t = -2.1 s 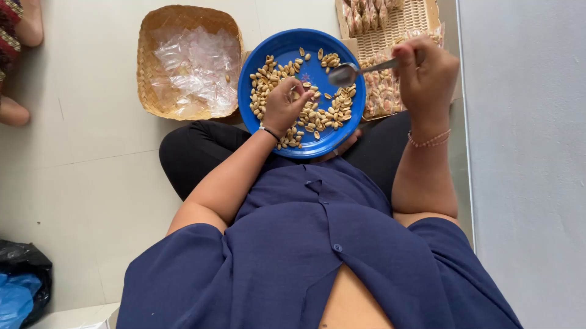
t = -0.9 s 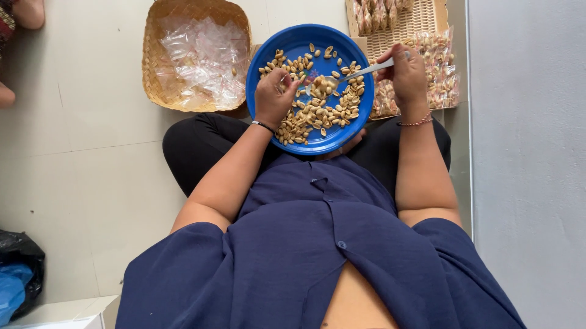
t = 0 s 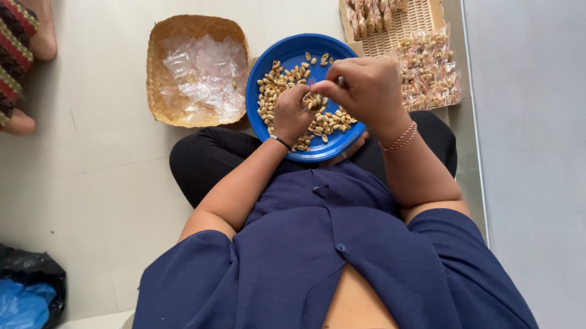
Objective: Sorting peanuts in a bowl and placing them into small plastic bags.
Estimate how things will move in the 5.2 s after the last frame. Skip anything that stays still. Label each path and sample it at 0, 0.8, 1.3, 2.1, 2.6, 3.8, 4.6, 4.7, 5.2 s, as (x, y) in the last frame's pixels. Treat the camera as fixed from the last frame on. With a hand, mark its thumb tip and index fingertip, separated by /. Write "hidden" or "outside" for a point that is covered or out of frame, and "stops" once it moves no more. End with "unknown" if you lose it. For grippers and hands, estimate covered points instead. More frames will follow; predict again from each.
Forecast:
metal spoon: (327, 90) (338, 80) (314, 91) (334, 92) (355, 65) (345, 75) (322, 111) stops
small clear plastic bag: (308, 100) (301, 93) (303, 98) (295, 89) (301, 90) (301, 92) (305, 99) (308, 100) (313, 95)
left hand: (317, 104)/(312, 93) (311, 93)/(308, 88) (319, 96)/(310, 87) (313, 91)/(295, 60) (307, 95)/(302, 64) (314, 98)/(304, 65) (292, 88)/(317, 50) (301, 91)/(322, 54) (309, 95)/(310, 93)
right hand: (309, 86)/(332, 87) (347, 95)/(351, 90) (318, 97)/(326, 95) (352, 61)/(346, 78) (403, 33)/(384, 48) (391, 54)/(383, 59) (318, 107)/(312, 97) (309, 104)/(312, 103) (317, 101)/(320, 90)

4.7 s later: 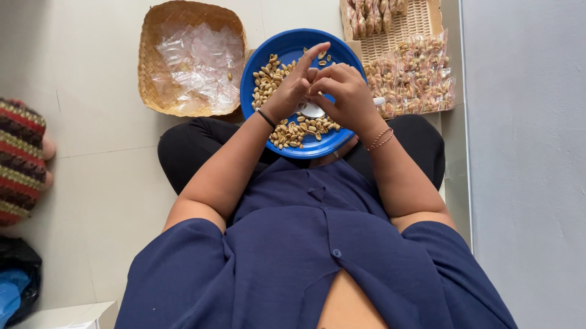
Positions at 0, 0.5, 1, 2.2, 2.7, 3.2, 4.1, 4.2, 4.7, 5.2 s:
small clear plastic bag: (309, 91) (313, 86) (310, 87) (311, 86) (313, 88) (309, 90) (314, 92) (315, 93) (310, 91) (321, 73)
left hand: (303, 82)/(327, 45) (310, 87)/(312, 85) (303, 87)/(310, 85) (311, 90)/(308, 77) (319, 102)/(315, 90) (315, 98)/(308, 87) (315, 100)/(313, 89) (312, 95)/(313, 86) (317, 103)/(313, 82) (326, 89)/(323, 79)
right hand: (310, 96)/(314, 95) (317, 94)/(322, 82) (313, 90)/(316, 86) (319, 78)/(316, 85) (322, 85)/(324, 85) (317, 94)/(318, 85) (319, 92)/(319, 91) (335, 85)/(319, 71) (320, 89)/(322, 90) (319, 83)/(323, 71)

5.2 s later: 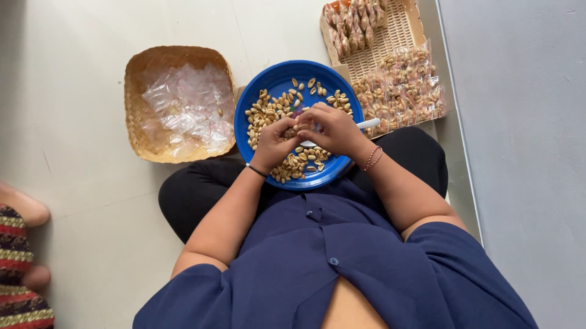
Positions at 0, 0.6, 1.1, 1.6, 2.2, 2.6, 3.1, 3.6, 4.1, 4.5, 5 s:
small clear plastic bag: (295, 131) (385, 32) (377, 48) (375, 49) (351, 77) stops
small clear plastic bag: hidden hidden hidden hidden hidden (184, 99) (217, 105) (263, 131) (271, 113) (269, 132) (261, 134)
left hand: (306, 135)/(302, 127) (288, 115)/(282, 102) (286, 113)/(281, 100) (277, 101)/(273, 92) (210, 104)/(187, 91) (200, 102)/(197, 102) (211, 103)/(209, 97) (262, 127)/(260, 120) (270, 129)/(270, 129) (265, 135)/(266, 139) (268, 135)/(253, 133)
right hand: (297, 133)/(299, 122) (394, 43)/(402, 44) (376, 56)/(387, 51) (386, 52)/(395, 43) (419, 86)/(417, 86) (418, 87)/(417, 87) (424, 60)/(417, 62) (273, 125)/(269, 125) (275, 129)/(277, 127) (274, 127)/(274, 123) (273, 133)/(276, 133)

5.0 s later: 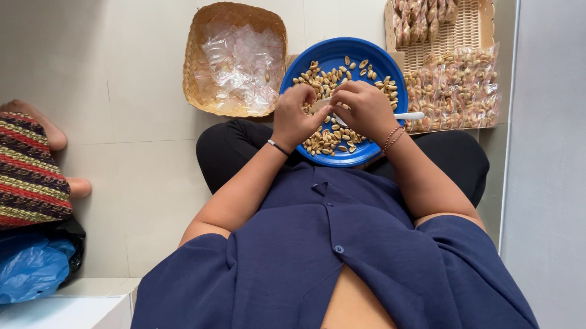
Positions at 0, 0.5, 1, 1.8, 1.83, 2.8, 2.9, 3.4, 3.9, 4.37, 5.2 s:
metal spoon: (396, 116) (396, 116) (396, 116) (376, 120) (377, 119) (392, 60) (376, 66) (364, 93) (411, 76) (393, 82) (377, 97)
small clear plastic bag: (321, 105) (326, 110) (323, 118) (303, 108) (302, 108) (299, 103) (300, 102) (313, 102) (320, 83) (340, 88) (346, 102)
left hand: (329, 108)/(314, 102) (332, 122)/(332, 112) (331, 119)/(329, 114) (322, 105)/(312, 108) (321, 104)/(310, 108) (314, 98)/(304, 105) (317, 97)/(307, 104) (332, 98)/(322, 102) (336, 77)/(326, 81) (349, 90)/(343, 86) (362, 105)/(351, 95)
right hand: (333, 106)/(336, 106) (329, 116)/(325, 118) (324, 116)/(327, 117) (406, 127)/(414, 118) (407, 124)/(414, 116) (429, 59)/(418, 56) (415, 60)/(404, 59) (395, 69)/(384, 73) (475, 56)/(459, 61) (447, 62)/(434, 66) (387, 92)/(380, 95)

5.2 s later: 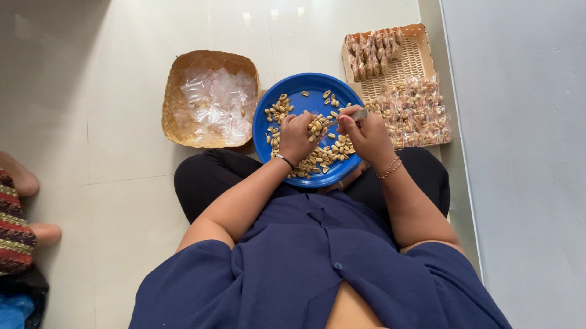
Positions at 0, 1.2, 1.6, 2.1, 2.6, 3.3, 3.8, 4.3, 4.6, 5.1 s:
metal spoon: (335, 122) (339, 123) (337, 122) (342, 123) (343, 119) (334, 126) (373, 108) (347, 128) (333, 128) (359, 110)
small clear plastic bag: (311, 129) (314, 128) (311, 129) (309, 128) (309, 130) (313, 133) (298, 126) (296, 126) (299, 124) (309, 131)
left hand: (326, 131)/(315, 123) (322, 132)/(315, 126) (320, 132)/(310, 126) (316, 132)/(309, 125) (320, 132)/(313, 127) (322, 133)/(317, 127) (313, 123)/(305, 126) (310, 123)/(300, 128) (314, 122)/(302, 119) (318, 133)/(307, 128)
right hand: (344, 117)/(338, 120) (346, 123)/(343, 121) (346, 121)/(342, 121) (349, 123)/(345, 120) (361, 115)/(352, 119) (343, 122)/(338, 124) (390, 98)/(381, 104) (351, 112)/(348, 121) (347, 111)/(340, 119) (385, 93)/(373, 101)

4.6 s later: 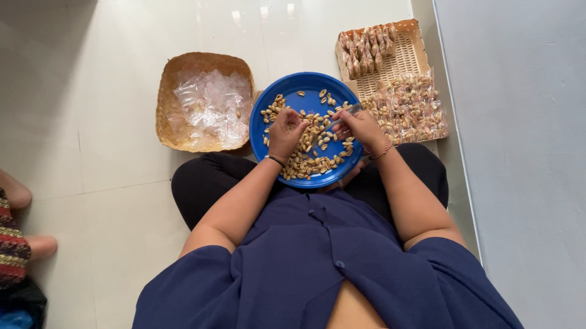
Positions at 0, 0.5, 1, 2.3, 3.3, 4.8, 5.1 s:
metal spoon: (328, 127) (353, 108) (331, 123) (329, 129) (332, 127) (340, 116) (337, 117)
small clear plastic bag: (294, 123) (304, 130) (308, 134) (309, 135) (299, 130) (300, 122) (300, 122)
left hand: (309, 121)/(297, 119) (314, 132)/(303, 128) (318, 136)/(310, 124) (315, 134)/(312, 126) (313, 128)/(302, 128) (312, 123)/(303, 117) (309, 124)/(305, 118)
right hand: (342, 110)/(335, 118) (379, 90)/(368, 98) (342, 114)/(338, 118) (338, 127)/(333, 126) (345, 109)/(340, 115) (357, 118)/(348, 119) (353, 113)/(345, 117)

